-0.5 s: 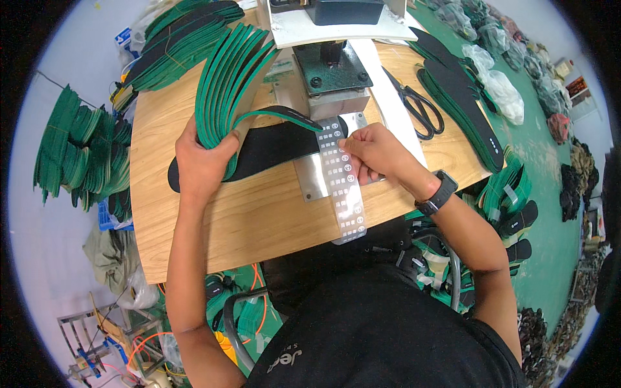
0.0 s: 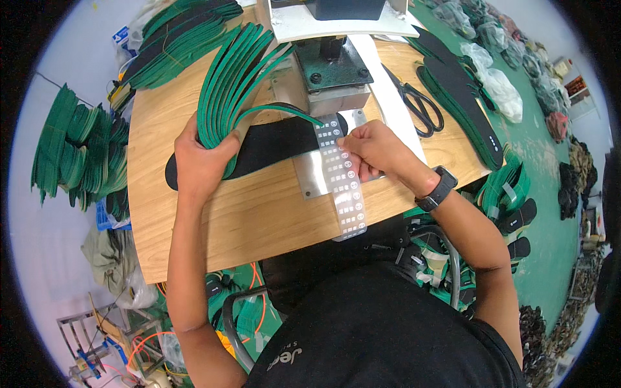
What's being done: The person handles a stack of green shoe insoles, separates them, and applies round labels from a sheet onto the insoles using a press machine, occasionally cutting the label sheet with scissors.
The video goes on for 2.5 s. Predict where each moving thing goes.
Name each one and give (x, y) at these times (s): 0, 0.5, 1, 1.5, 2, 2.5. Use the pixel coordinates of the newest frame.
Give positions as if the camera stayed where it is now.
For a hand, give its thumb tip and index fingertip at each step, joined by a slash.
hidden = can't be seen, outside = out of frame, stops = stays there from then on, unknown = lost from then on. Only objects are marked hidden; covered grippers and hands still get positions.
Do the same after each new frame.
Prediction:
stack of green and black insoles: (231, 118) (231, 119) (240, 123) (228, 141) (241, 163) (229, 175)
clear label sheet strip: (342, 177) (342, 178) (344, 183) (361, 174) (372, 162) (372, 162)
left hand: (233, 134)/(225, 114) (234, 136)/(224, 117) (238, 138)/(228, 114) (219, 162)/(207, 132) (211, 175)/(202, 138) (209, 205)/(187, 165)
right hand: (339, 141)/(347, 159) (340, 142)/(349, 162) (339, 142)/(350, 162) (359, 122)/(362, 136) (466, 53)/(470, 29) (464, 118)/(464, 117)

